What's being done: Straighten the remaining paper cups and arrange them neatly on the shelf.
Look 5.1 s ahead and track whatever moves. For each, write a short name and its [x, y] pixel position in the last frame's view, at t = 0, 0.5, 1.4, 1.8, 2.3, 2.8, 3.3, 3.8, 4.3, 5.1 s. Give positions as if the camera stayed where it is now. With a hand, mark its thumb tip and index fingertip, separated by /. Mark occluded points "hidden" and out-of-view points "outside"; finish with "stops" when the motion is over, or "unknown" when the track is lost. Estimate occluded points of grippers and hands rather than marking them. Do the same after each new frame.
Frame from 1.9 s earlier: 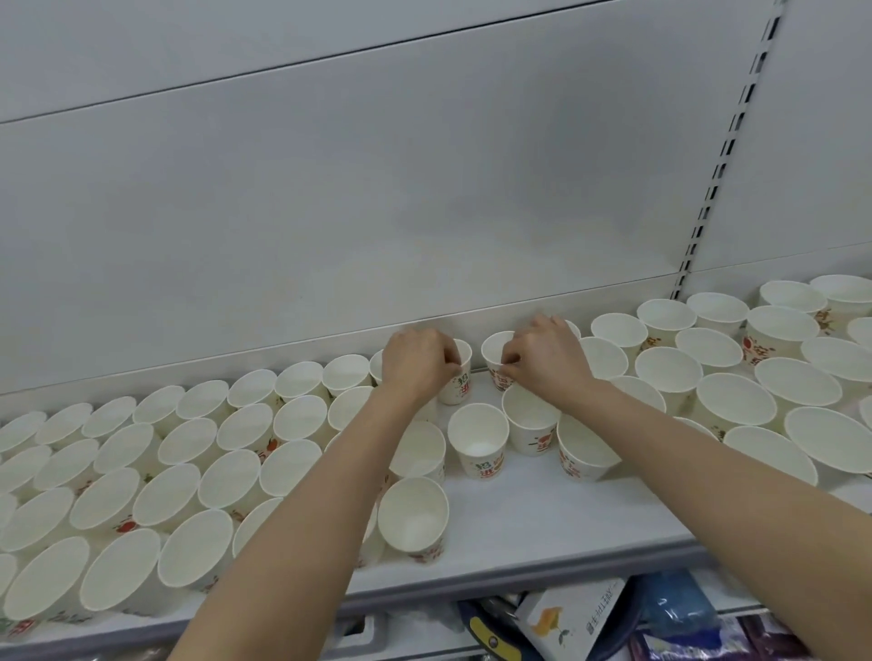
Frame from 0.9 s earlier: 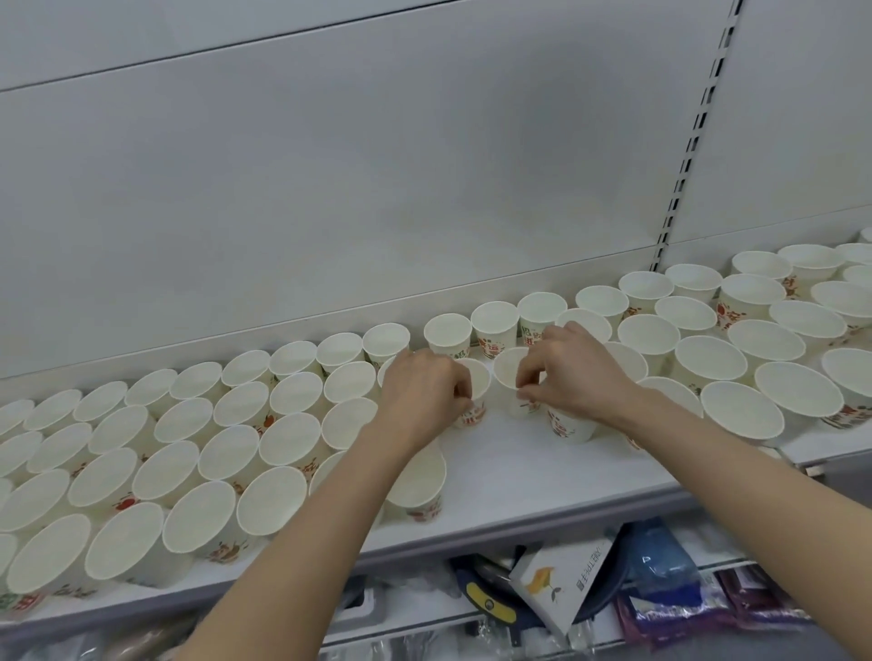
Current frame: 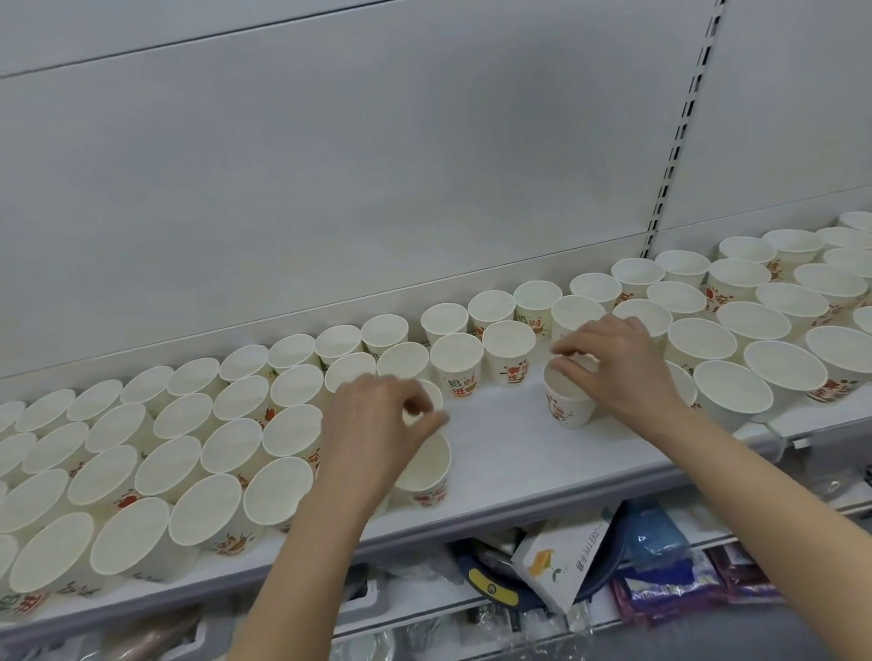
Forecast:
white printed paper cup: [570, 390] [570, 390] [483, 409] [473, 409] [479, 404] [475, 397] stops
white printed paper cup: hidden hidden [652, 395] [551, 392] [530, 389] stops
white printed paper cup: [732, 395] [732, 395] [732, 395] [732, 395] [732, 395] [773, 404] [710, 428] [536, 473] [509, 461] [517, 439]
white printed paper cup: [783, 375] [783, 375] [783, 375] [783, 375] [783, 375] [815, 377] [789, 383] [634, 431] [560, 442] [558, 443]
left hand: [447, 405]/[427, 405] [448, 498]/[427, 475] [481, 419]/[477, 416] [466, 428]/[465, 421] [479, 419]/[475, 407] [722, 418]/[712, 394] [656, 430]/[646, 424] [510, 472]/[509, 467] [506, 484]/[496, 465] [629, 371]/[623, 347]
right hand: [553, 358]/[559, 353] [574, 410]/[580, 398] [666, 416]/[668, 400] [569, 402]/[570, 403] [537, 412]/[536, 401] [798, 388]/[787, 380] [780, 397]/[788, 387] [647, 435]/[645, 423] [575, 459]/[576, 446] [692, 347]/[698, 331]

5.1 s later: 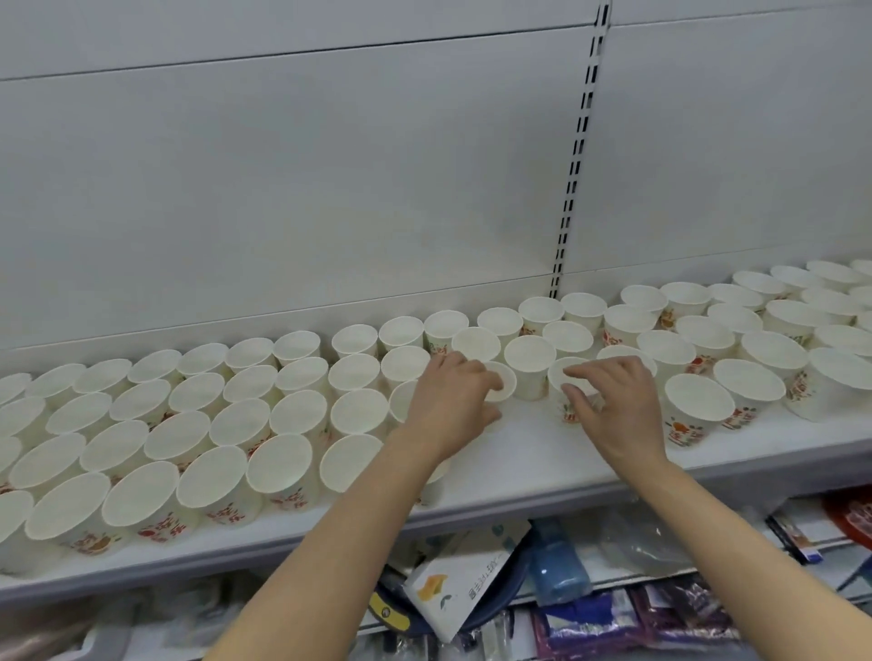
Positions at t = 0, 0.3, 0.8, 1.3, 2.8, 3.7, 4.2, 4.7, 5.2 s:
white printed paper cup: [476, 348] [476, 348] [481, 361] [473, 376] [473, 376] [460, 366] [457, 357] stops
white printed paper cup: [530, 364] [530, 364] [530, 364] [530, 364] [522, 361] [503, 361] [509, 354] stops
white printed paper cup: [496, 386] [484, 417] [480, 427] [480, 427] [480, 427] [480, 427] [480, 427] [473, 403] [482, 399]
white printed paper cup: [572, 386] [572, 386] [572, 386] [572, 386] [572, 386] [572, 386] [572, 386] [571, 390] [535, 392]
left hand: [501, 404]/[502, 380] [490, 426]/[482, 422] [468, 363]/[470, 364] [453, 334]/[457, 325] [440, 367]/[452, 356] [458, 368]/[460, 365] [473, 390]/[473, 387] [473, 413]/[466, 411] [491, 401]/[492, 394]
right hand: [567, 385]/[572, 370] [565, 351]/[564, 343] [505, 330]/[500, 320] [476, 330]/[487, 329] [526, 358]/[528, 352] [503, 373]/[506, 370] [553, 359]/[553, 352] [593, 406]/[591, 387] [547, 408]/[544, 400]

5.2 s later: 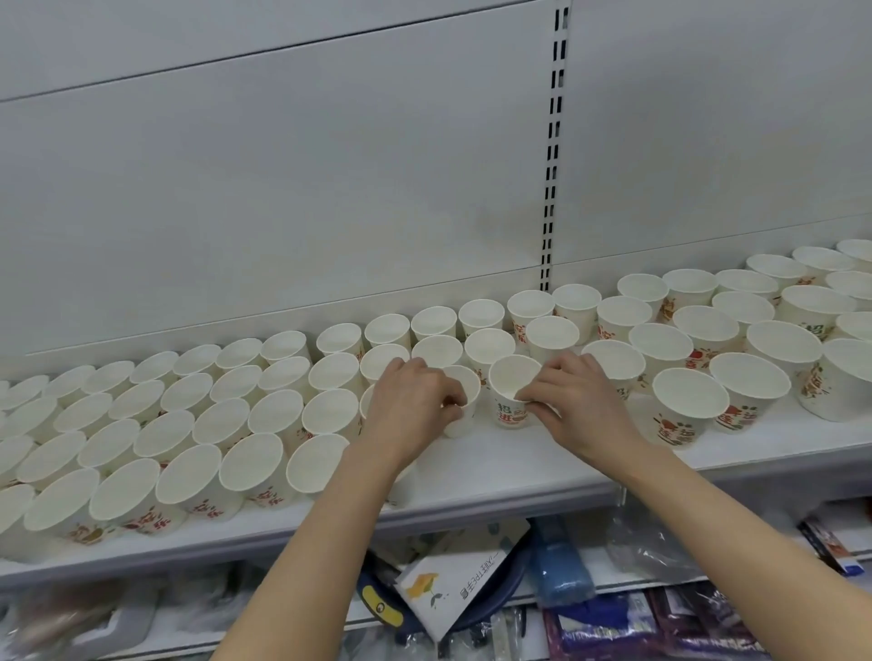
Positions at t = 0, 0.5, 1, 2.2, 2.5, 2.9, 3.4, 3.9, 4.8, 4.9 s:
white printed paper cup: [613, 368] [613, 368] [613, 368] [479, 440] [469, 448] [467, 449] hidden hidden [453, 444] hidden
white printed paper cup: [688, 403] [688, 403] [688, 403] [580, 430] [528, 440] [527, 441] [539, 440] [523, 438] [518, 445] [518, 445]
white printed paper cup: [552, 338] [552, 338] [552, 338] [552, 338] [552, 338] [552, 338] [552, 338] [552, 338] [558, 380] [555, 382]
left hand: [465, 399]/[468, 391] [460, 400]/[466, 397] [486, 395]/[484, 372] [480, 446]/[480, 445] [471, 455]/[466, 449] [476, 465]/[466, 460] [572, 408]/[556, 384] [540, 468]/[531, 454] [588, 379]/[571, 377] [588, 344]/[571, 343]
right hand: [528, 405]/[523, 397] [521, 406]/[515, 398] [526, 406]/[524, 395] [599, 441]/[599, 434] [548, 449]/[545, 443] [533, 456]/[525, 447] [569, 432]/[567, 411] [549, 448]/[544, 437] [655, 372]/[667, 352] [656, 338]/[658, 324]

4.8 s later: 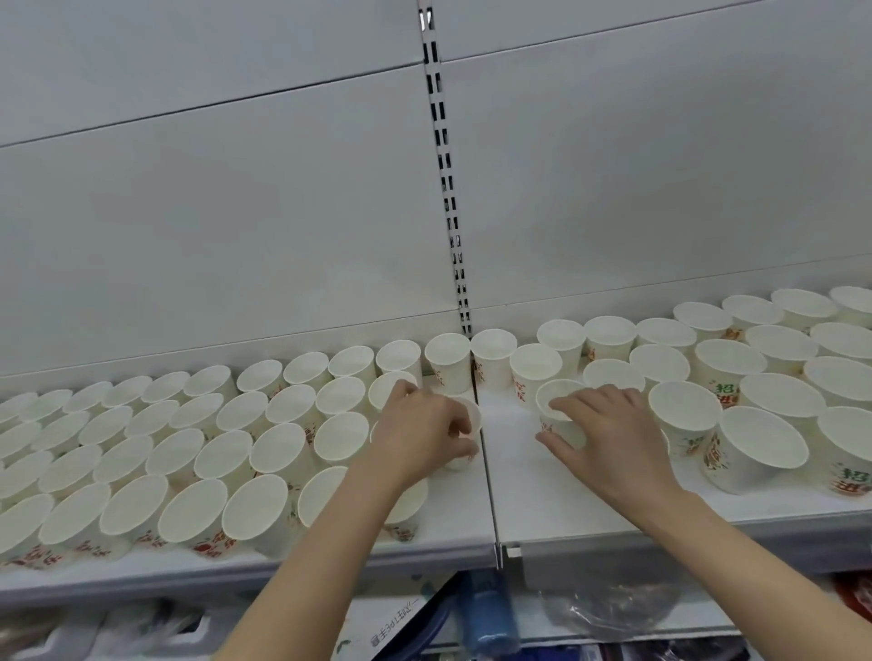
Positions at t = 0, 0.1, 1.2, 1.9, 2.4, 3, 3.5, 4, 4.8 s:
white printed paper cup: [459, 431] [457, 432] [457, 432] [459, 431] [460, 401] [460, 396] [459, 392] [452, 384] [452, 384]
white printed paper cup: [535, 371] [535, 371] hidden [534, 375] [501, 395] [505, 387] [503, 391] [506, 381] [506, 381]
white printed paper cup: [560, 409] [560, 409] [560, 409] [560, 409] hidden hidden hidden [565, 422] [474, 445]
white printed paper cup: [623, 456] [623, 456] [623, 456] [623, 456] [623, 456] [623, 456] [623, 456] [623, 455] [546, 446]
left hand: [475, 435]/[462, 431] [473, 400]/[461, 396] [448, 360]/[448, 362] [458, 447]/[456, 417] [464, 412]/[461, 395] [453, 397]/[457, 393] [451, 397]/[454, 397] [557, 438]/[563, 411] [470, 444]/[467, 442]
right hand: [544, 431]/[558, 410] [539, 397]/[548, 381] [497, 347]/[498, 353] [513, 379]/[535, 359] [510, 401]/[510, 403] [520, 398]/[513, 400] [507, 388]/[510, 391] [591, 405]/[595, 402] [562, 456]/[560, 456]

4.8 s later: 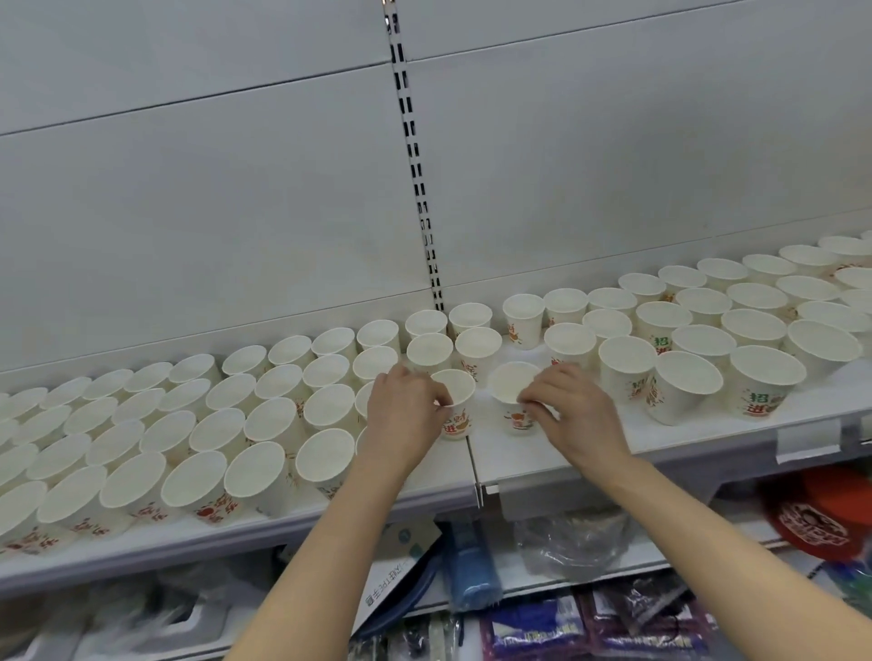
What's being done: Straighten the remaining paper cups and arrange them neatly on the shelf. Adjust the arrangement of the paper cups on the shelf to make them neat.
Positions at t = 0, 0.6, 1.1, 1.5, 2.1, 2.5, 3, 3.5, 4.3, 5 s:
white printed paper cup: [452, 401] [445, 394] [438, 389] stops
white printed paper cup: [515, 395] [491, 381] stops
white printed paper cup: [570, 345] [570, 345] [572, 352] [530, 327] [452, 438] [444, 435] [451, 434] stops
white printed paper cup: [684, 384] [684, 384] [684, 384] [688, 383] [513, 434] [497, 436] [504, 432] stops
left hand: [449, 400]/[446, 400] [476, 394]/[458, 370] [546, 350]/[556, 346] [510, 338]/[507, 339] [457, 454]/[453, 454] [463, 458]/[453, 441] [504, 323]/[507, 321] [518, 317]/[527, 313] [514, 315]/[514, 319] [612, 377]/[612, 373]
right hand: [528, 402]/[527, 402] [535, 400]/[534, 384] [697, 400]/[702, 375] [711, 389]/[708, 384] [523, 438]/[519, 439] [493, 447]/[494, 435] [585, 339]/[583, 333] [552, 312]/[556, 314] [563, 310]/[556, 311] [644, 325]/[635, 319]

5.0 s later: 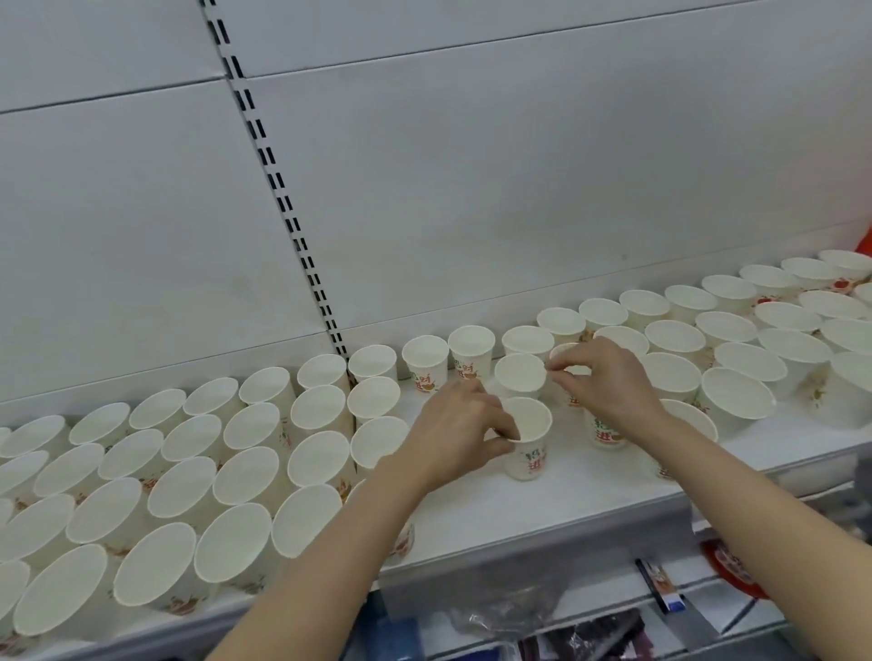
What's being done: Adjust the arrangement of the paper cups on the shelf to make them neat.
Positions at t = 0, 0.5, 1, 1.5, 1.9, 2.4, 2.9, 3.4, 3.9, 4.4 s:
white printed paper cup: [525, 435] [436, 400] [436, 402] [432, 401] stops
white printed paper cup: [519, 377] [500, 381] [486, 387] [481, 388] [485, 381] stops
white printed paper cup: [608, 427] [608, 427] [608, 427] [608, 427] [608, 427] [611, 415] [488, 441] [455, 455] [450, 447] hidden
white printed paper cup: [685, 428] [685, 428] [685, 428] [685, 428] [679, 432] [670, 437] [653, 437] [507, 442] [504, 430] [514, 425]
left hand: [514, 441]/[515, 435] [430, 395]/[435, 394] [424, 403]/[430, 396] [436, 405]/[432, 392] [555, 419]/[550, 385] [613, 419]/[610, 416] [492, 450]/[486, 448] [459, 462]/[447, 454] [453, 457]/[452, 450] [509, 429]/[498, 401]
right hand: [554, 374]/[545, 368] [517, 401]/[508, 400] [492, 394]/[484, 391] [480, 401]/[478, 391] [599, 428]/[609, 413] [705, 470]/[713, 441] [675, 462]/[680, 449] [526, 448]/[527, 440] [526, 434]/[525, 429] [576, 431]/[576, 407]

